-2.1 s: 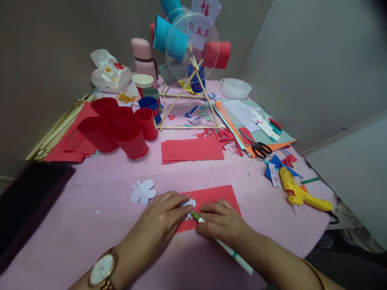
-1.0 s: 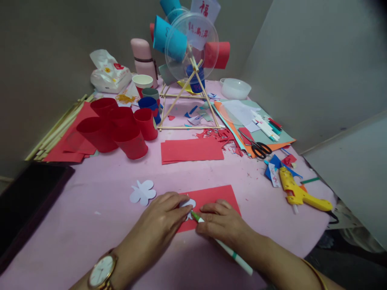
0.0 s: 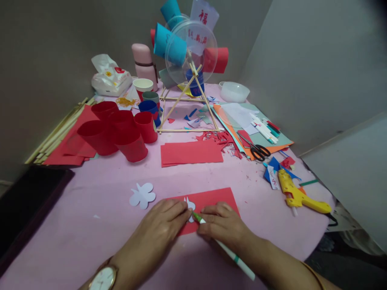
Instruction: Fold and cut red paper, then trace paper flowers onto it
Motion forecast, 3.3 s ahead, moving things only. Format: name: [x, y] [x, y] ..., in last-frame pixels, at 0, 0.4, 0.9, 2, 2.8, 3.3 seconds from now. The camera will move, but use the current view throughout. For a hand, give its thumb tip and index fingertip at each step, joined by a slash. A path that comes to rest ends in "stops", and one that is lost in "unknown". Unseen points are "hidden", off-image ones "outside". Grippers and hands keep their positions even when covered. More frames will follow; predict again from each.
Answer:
white marker with green tip: [224, 246] [217, 237] [217, 238] [214, 209] stops
left hand: [185, 220]/[195, 217] [182, 221]/[193, 217] [206, 246]/[192, 220] [199, 247]/[193, 220] [200, 249]/[194, 219] [198, 247]/[193, 220]
right hand: [202, 232]/[196, 234] [201, 223]/[190, 220] [200, 223]/[192, 222] [193, 202]/[194, 208] [191, 206]/[193, 212] [191, 206]/[193, 212]

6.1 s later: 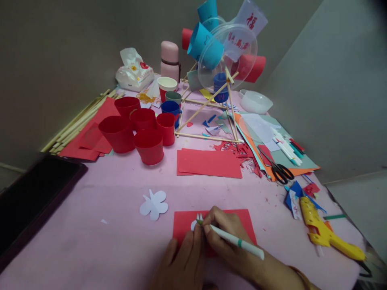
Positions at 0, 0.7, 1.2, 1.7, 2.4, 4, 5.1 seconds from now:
white marker with green tip: [232, 238] [230, 235] [229, 237] [227, 235] [226, 235] [253, 276] [225, 260]
right hand: [206, 229]/[208, 235] [206, 227]/[207, 234] [205, 228]/[204, 235] [205, 231]/[204, 236] [202, 231]/[202, 236] [219, 253]/[224, 261] [207, 242]/[201, 246]

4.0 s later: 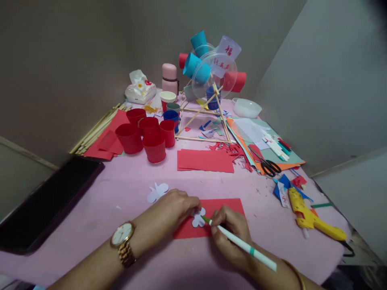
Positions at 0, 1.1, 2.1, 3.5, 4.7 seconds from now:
white marker with green tip: [239, 242] [218, 236] [221, 238] [223, 236] [224, 238]
right hand: [212, 229]/[215, 233] [203, 223]/[198, 225] [206, 226]/[200, 229] [206, 225]/[202, 229] [206, 227]/[205, 232]

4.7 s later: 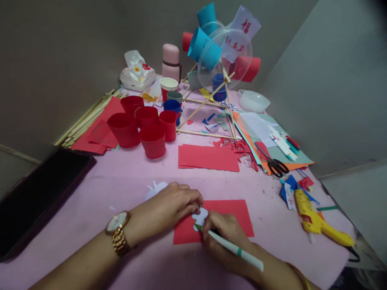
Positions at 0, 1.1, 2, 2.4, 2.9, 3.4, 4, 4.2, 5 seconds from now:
white marker with green tip: [230, 246] [222, 243] [229, 246] [229, 249] [233, 254] [236, 217] [241, 219] [256, 203] [228, 243]
small white paper flower cutout: [200, 219] [200, 219] [200, 219] [200, 219] [200, 219] [200, 219] [210, 205] [229, 186] [233, 182]
left hand: [200, 206]/[201, 213] [198, 205]/[201, 211] [200, 205]/[202, 211] [200, 207]/[202, 210] [200, 208]/[201, 212] [198, 213]/[203, 212] [188, 235]/[193, 213] [188, 238]/[192, 219] [185, 235]/[189, 229]
right hand: [209, 233]/[209, 239] [206, 226]/[200, 230] [211, 231]/[205, 235] [210, 233]/[206, 238] [211, 239]/[211, 247] [216, 203]/[215, 202] [219, 210]/[222, 205] [235, 191]/[240, 186] [205, 235]/[205, 239]

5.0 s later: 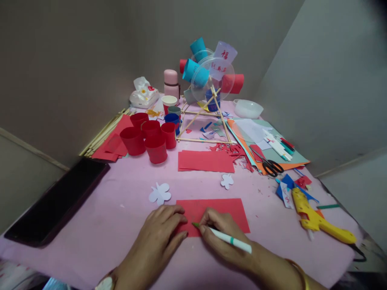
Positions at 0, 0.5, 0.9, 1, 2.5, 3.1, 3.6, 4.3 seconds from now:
white marker with green tip: [223, 236] [222, 238] [223, 239] [224, 239] [229, 234] [229, 232] [232, 227] [230, 231]
right hand: [202, 229]/[202, 232] [201, 230]/[201, 234] [204, 232]/[202, 235] [204, 232]/[202, 235] [209, 227]/[208, 232] [209, 226]/[209, 230] [211, 224]/[213, 228] [212, 227]/[211, 231]

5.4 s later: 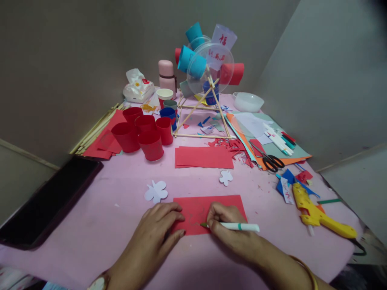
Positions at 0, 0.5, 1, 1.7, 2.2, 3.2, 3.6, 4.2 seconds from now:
white marker with green tip: [231, 226] [232, 223] [233, 221] [231, 221] [231, 221] [232, 219] stops
right hand: [213, 225]/[212, 230] [215, 222]/[213, 226] [216, 219]/[216, 223] [211, 215]/[213, 220] [210, 214]/[212, 220] [213, 211]/[215, 218] stops

